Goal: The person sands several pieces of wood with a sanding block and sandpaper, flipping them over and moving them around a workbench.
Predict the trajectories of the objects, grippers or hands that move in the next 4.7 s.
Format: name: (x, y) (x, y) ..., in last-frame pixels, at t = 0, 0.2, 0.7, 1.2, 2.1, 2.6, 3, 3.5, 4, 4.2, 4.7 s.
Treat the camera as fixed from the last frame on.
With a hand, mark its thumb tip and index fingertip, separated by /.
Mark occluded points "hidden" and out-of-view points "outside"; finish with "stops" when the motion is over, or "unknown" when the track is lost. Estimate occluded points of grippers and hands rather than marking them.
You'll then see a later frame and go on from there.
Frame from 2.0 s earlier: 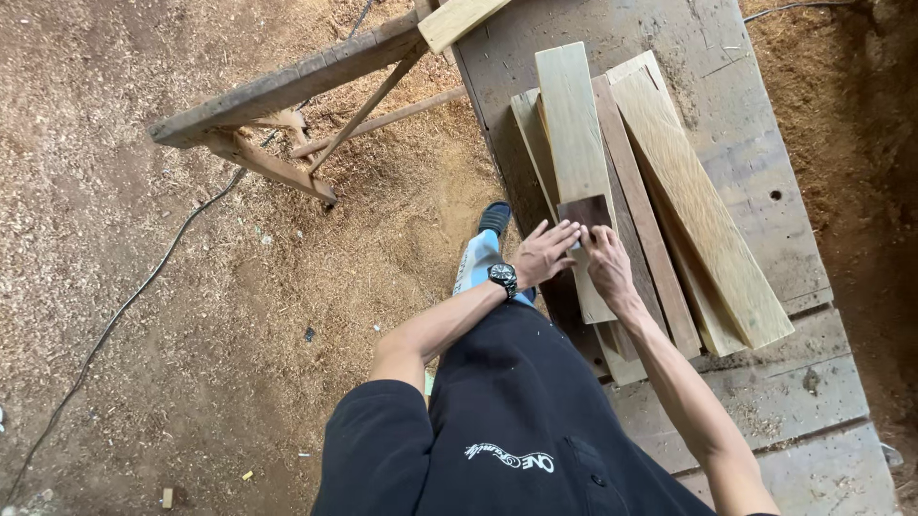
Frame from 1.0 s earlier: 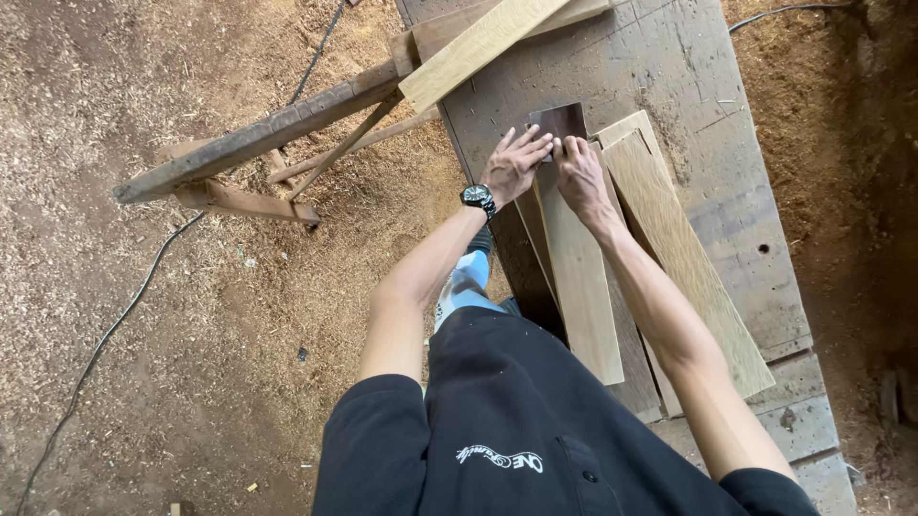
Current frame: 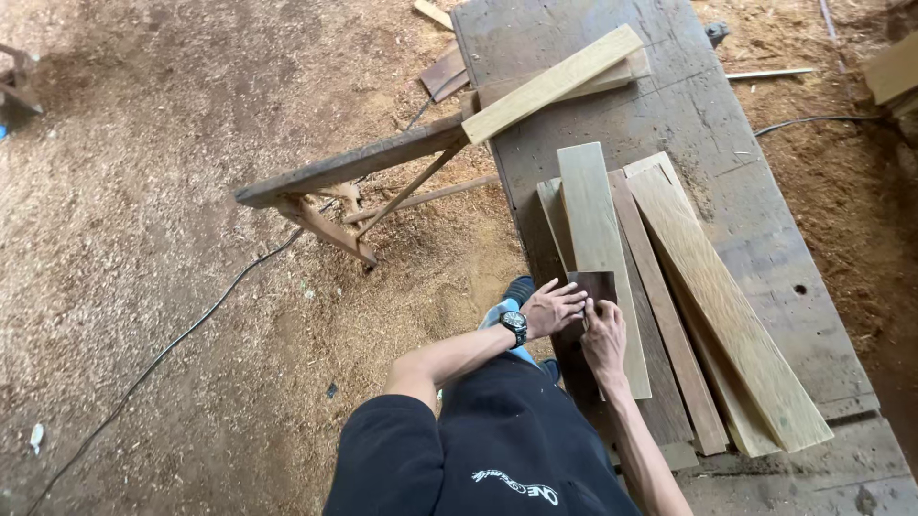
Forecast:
pale wooden plank: (600, 269) (600, 269) (600, 269) (600, 269) (576, 308) (592, 306) (616, 336) (616, 313) stops
brown sandpaper sheet: (592, 291) (595, 289) (608, 217) (614, 240) (606, 302) (633, 421) (653, 310) (631, 406) (624, 428) (621, 399) (616, 433)
left hand: (577, 317)/(583, 301) (576, 315)/(583, 301) (584, 239)/(592, 228) (575, 241)/(606, 223) (564, 269)/(609, 260) (557, 257)/(619, 245) (579, 291)/(641, 274) (580, 280)/(641, 265) (583, 278)/(647, 261) stops
right hand: (592, 322)/(589, 297) (593, 325)/(590, 297) (596, 257)/(600, 230) (591, 279)/(598, 251) (578, 310)/(592, 296) (603, 420)/(616, 410) (624, 309)/(633, 302) (608, 391)/(624, 389) (598, 407)/(621, 408) (613, 377)/(611, 377) (596, 412)/(601, 411)

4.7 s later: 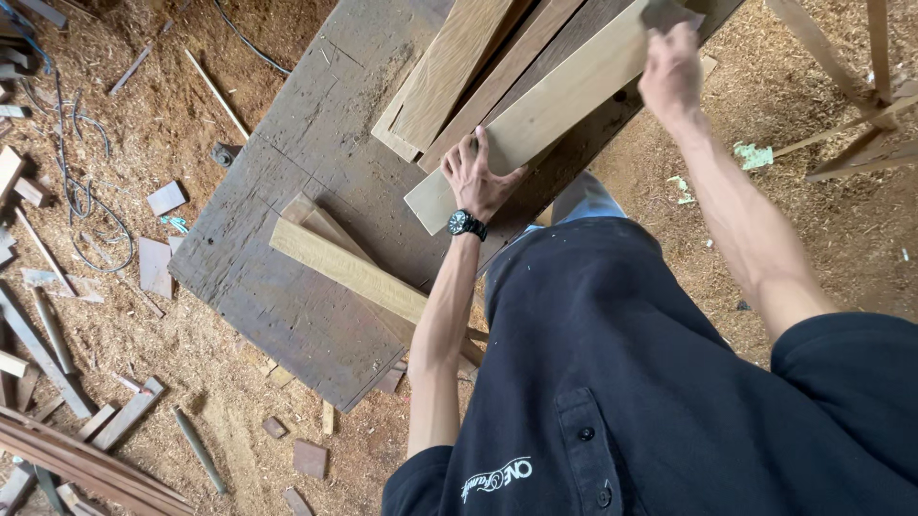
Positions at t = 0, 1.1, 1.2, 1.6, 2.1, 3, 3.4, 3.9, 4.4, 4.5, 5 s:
pale wooden plank: (552, 109) (541, 126) (538, 130) (537, 130) (536, 127) (540, 132) (543, 125) (547, 126) (554, 122) (549, 121) (545, 122)
brown sandpaper sheet: (670, 17) (530, 91) (521, 116) (561, 65) (541, 39) outside outside outside (598, 2) (565, 59) (553, 78)
left hand: (525, 170)/(478, 124) (499, 193)/(502, 195) (504, 193)/(507, 193) (511, 191)/(510, 200) (514, 192)/(507, 187) (522, 199)/(514, 182) (523, 200)/(502, 171) stops
right hand: (658, 53)/(653, 49) (547, 114)/(525, 97) (542, 124)/(518, 111) (577, 93)/(552, 90) (562, 80)/(540, 77) (596, 30)/(575, 47) (617, 2)/(595, 24) (618, 5)/(593, 23) (614, 23)/(594, 40) (593, 62)/(572, 77) (586, 80)/(563, 89)

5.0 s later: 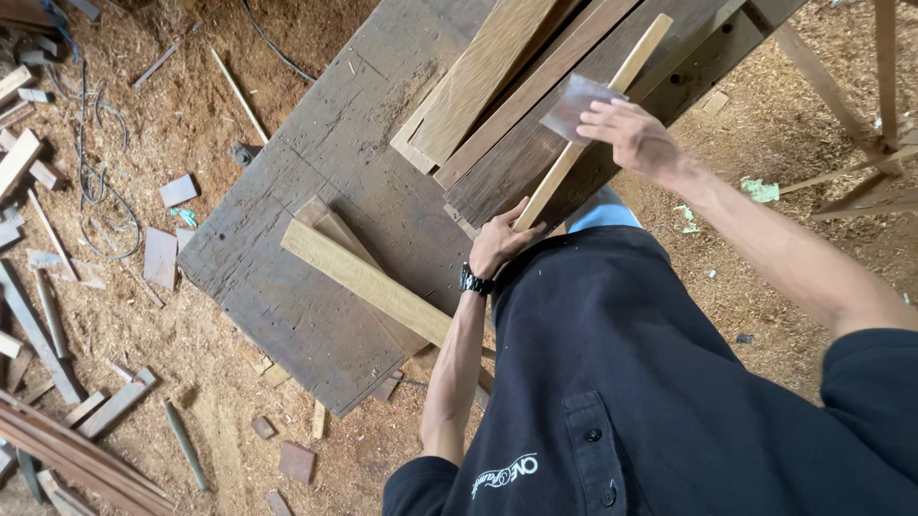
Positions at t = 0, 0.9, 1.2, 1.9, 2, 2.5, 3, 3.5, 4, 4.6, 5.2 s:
brown sandpaper sheet: (581, 109) (595, 124) (626, 71) (649, 52) (671, 16) (663, 18) (645, 41) (605, 108) (566, 138) (601, 87) (629, 42)
left hand: (542, 228)/(524, 200) (544, 232)/(529, 202) (544, 232)/(529, 204) (547, 232)/(528, 204) (549, 229)/(530, 206) (545, 214)/(525, 206) (551, 214)/(527, 201) (556, 209)/(531, 194) (542, 200)/(535, 215) stops
right hand: (613, 113)/(590, 120) (588, 139)/(585, 130) (602, 100)/(605, 125) (626, 77)/(627, 93) (648, 42)/(649, 63) (637, 51)/(636, 77) (622, 77)/(625, 100) (590, 141)/(594, 158) (577, 142)/(571, 158) (608, 109)/(609, 129) (658, 28)/(651, 43)

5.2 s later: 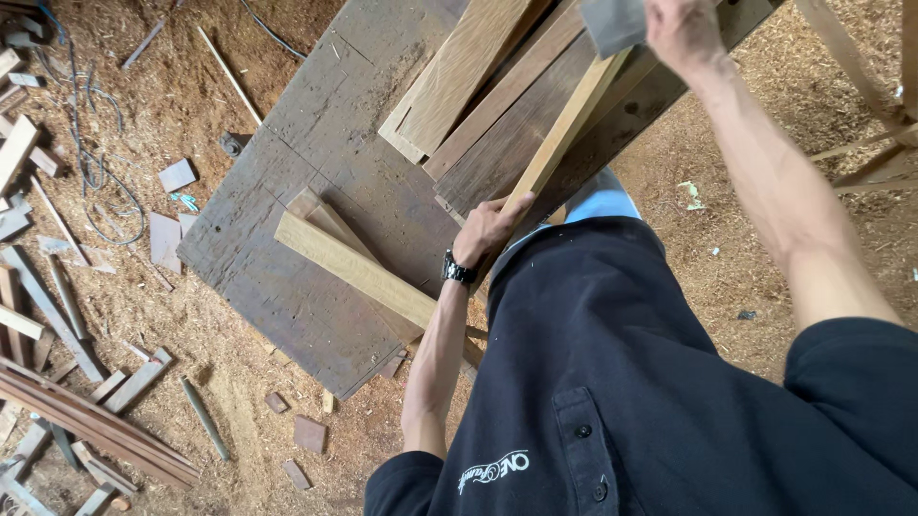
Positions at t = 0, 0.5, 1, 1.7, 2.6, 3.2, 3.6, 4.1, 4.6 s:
brown sandpaper sheet: (615, 23) (634, 6) outside (535, 109) (561, 78) outside outside outside (549, 96)
right hand: (646, 8)/(639, 23) (651, 31)/(642, 39) (616, 46)/(608, 30) (567, 119)/(544, 109) (603, 85)/(579, 91) (639, 12)/(623, 1) outside/(648, 5) (638, 4)/(627, 14) (595, 84)/(608, 59)

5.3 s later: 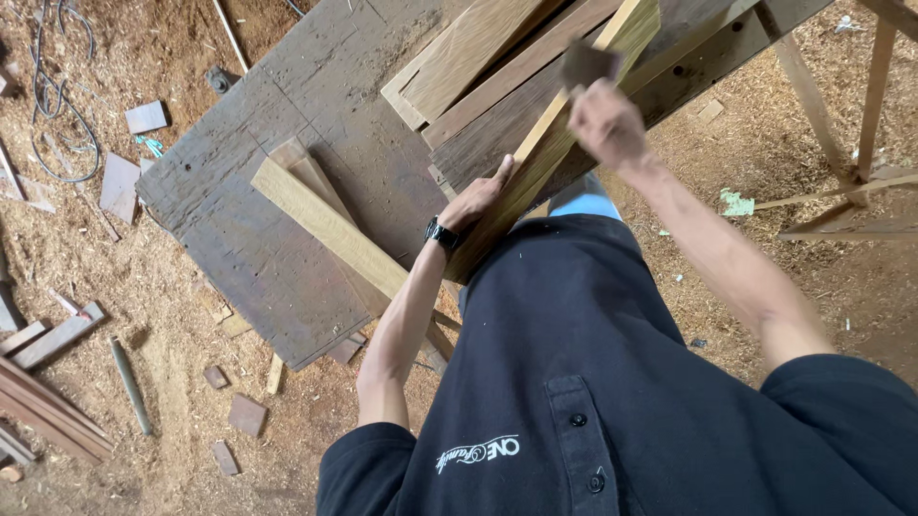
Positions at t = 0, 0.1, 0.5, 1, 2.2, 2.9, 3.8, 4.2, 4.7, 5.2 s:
pale wooden plank: (554, 139) (553, 137) (554, 137) (551, 136) (557, 131) (565, 93) (567, 87) (570, 95) (566, 87) (564, 72)
brown sandpaper sheet: (588, 67) (545, 124) (552, 116) (542, 138) (553, 77) (735, 53) (566, 99) (580, 108) (569, 70) (570, 43)
left hand: (506, 159)/(507, 187) (501, 157)/(509, 181) (499, 161)/(508, 184) (502, 157)/(505, 182) (502, 161)/(508, 163) (550, 143)/(526, 112) (535, 155)/(516, 109) (542, 160)/(512, 113) (541, 148)/(510, 100) (541, 137)/(507, 93)
right hand: (575, 110)/(580, 101) (557, 147)/(556, 141) (556, 143)/(559, 144) (542, 162)/(546, 159) (556, 114)/(549, 110) (746, 88)/(739, 106) (571, 132)/(561, 121) (633, 102)/(625, 79) (577, 89)/(558, 72) (568, 77)/(554, 56)

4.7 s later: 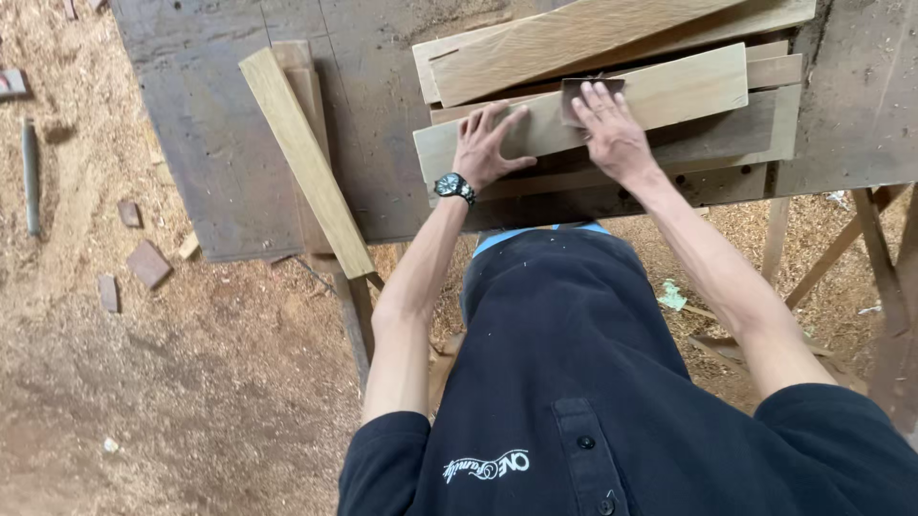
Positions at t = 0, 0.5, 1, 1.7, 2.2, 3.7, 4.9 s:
brown sandpaper sheet: (591, 100) (603, 75) (684, 57) (708, 48) (732, 54) (719, 43) (688, 65)
left hand: (534, 164)/(524, 104) (538, 154)/(525, 96) (538, 166)/(524, 108) (535, 166)/(523, 107) (529, 163)/(521, 106) (525, 165)/(514, 107) (508, 120)/(502, 93)
right hand: (590, 122)/(581, 97) (587, 107)/(583, 80) (670, 76)/(683, 45) (686, 72)/(692, 48) (728, 79)/(739, 69) (706, 67)/(695, 56) (668, 89)/(664, 68)

